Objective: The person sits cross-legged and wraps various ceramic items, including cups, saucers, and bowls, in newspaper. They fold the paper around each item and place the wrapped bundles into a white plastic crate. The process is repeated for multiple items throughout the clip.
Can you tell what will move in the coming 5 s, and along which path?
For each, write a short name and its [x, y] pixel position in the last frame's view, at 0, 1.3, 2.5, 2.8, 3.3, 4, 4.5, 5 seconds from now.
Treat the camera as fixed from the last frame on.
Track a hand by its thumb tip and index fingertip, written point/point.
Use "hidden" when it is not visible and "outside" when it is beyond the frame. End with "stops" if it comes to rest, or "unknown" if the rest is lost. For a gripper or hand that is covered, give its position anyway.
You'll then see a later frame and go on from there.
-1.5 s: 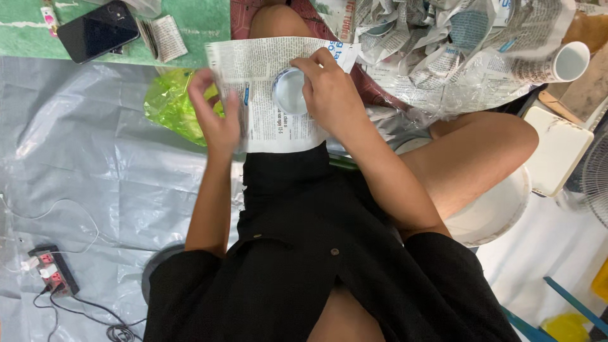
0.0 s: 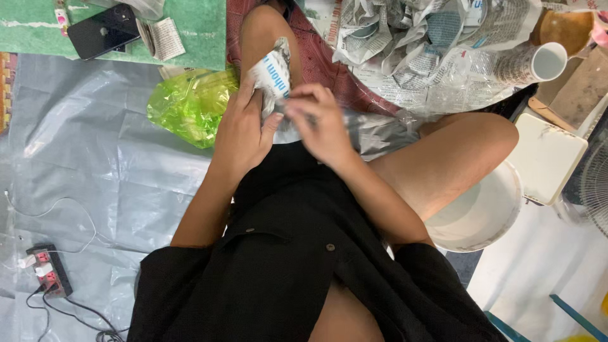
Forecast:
newspaper sheet with dense text: [272, 78] [266, 110] [258, 106] [265, 106] [287, 53] hidden hidden outside
left hand: [279, 115]/[263, 93] [262, 84]/[262, 70] [255, 98]/[256, 73] [269, 126]/[264, 78] [305, 68]/[289, 15] outside outside outside
right hand: [291, 113]/[289, 102] [279, 129]/[266, 102] [257, 112]/[259, 99] [273, 103]/[275, 82] [312, 94]/[332, 61] [334, 90]/[345, 65] [278, 128]/[278, 97] [212, 142]/[202, 109]

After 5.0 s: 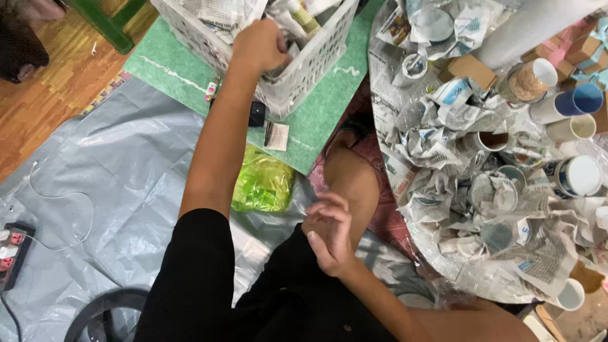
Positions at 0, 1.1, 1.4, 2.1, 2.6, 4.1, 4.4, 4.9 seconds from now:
newspaper sheet with blue Khai pha headline: hidden [358, 232] [364, 253] [376, 283] [354, 209] [363, 213] stops
mustard yellow ceramic bowl: [588, 280] [588, 280] [588, 280] [588, 280] [588, 280] [588, 280] [588, 280] outside
left hand: [285, 57]/[279, 50] [351, 190]/[349, 171] [373, 236]/[367, 208] [361, 235]/[357, 225] [335, 183]/[322, 168] [374, 241]/[388, 227] [374, 240]/[386, 228] [371, 239]/[382, 228]
right hand: [311, 231]/[323, 208] [397, 284]/[377, 242] [393, 268]/[389, 264] [438, 296]/[432, 293] [400, 231]/[396, 228] [539, 281]/[586, 295] [594, 291]/[592, 293] [590, 308]/[585, 301]

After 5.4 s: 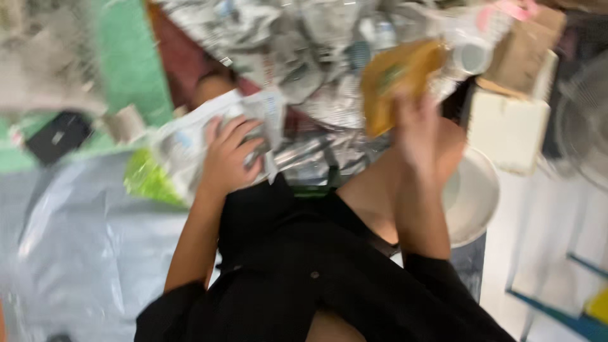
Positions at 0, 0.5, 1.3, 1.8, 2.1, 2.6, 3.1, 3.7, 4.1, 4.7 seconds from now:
newspaper sheet with blue Khai pha headline: [217, 141] [217, 145] [220, 145] [235, 144] [247, 138] [219, 143] [216, 152] [205, 166] [204, 163] [223, 183]
mustard yellow ceramic bowl: [399, 84] [229, 124] [206, 150] [212, 167] [212, 168] [214, 173] [216, 179] [210, 187] [203, 179] [210, 164]
left hand: [258, 158]/[259, 143] [279, 165]/[275, 143] [173, 162]/[167, 154] [217, 173]/[209, 160] [218, 177]/[207, 160] [204, 175]/[199, 153] [202, 167]/[196, 144] [195, 174]/[181, 148] [205, 165]/[174, 115] [199, 146]/[196, 136]
right hand: [402, 88]/[413, 65] [269, 113]/[270, 88] [249, 129]/[250, 110] [265, 127]/[264, 117] [279, 133]/[280, 123] [241, 177]/[234, 153] [260, 214]/[232, 160] [247, 205]/[229, 176] [247, 159]/[222, 149] [231, 139]/[235, 94]

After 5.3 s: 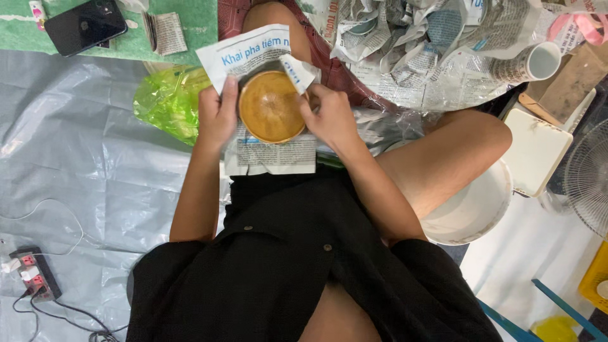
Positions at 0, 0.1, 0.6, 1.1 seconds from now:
mustard yellow ceramic bowl: [274, 106] [277, 104] [293, 117] [299, 117]
right hand: [298, 96]/[307, 97] [305, 93]/[313, 93] [288, 105]/[288, 83] [304, 97]/[294, 86]

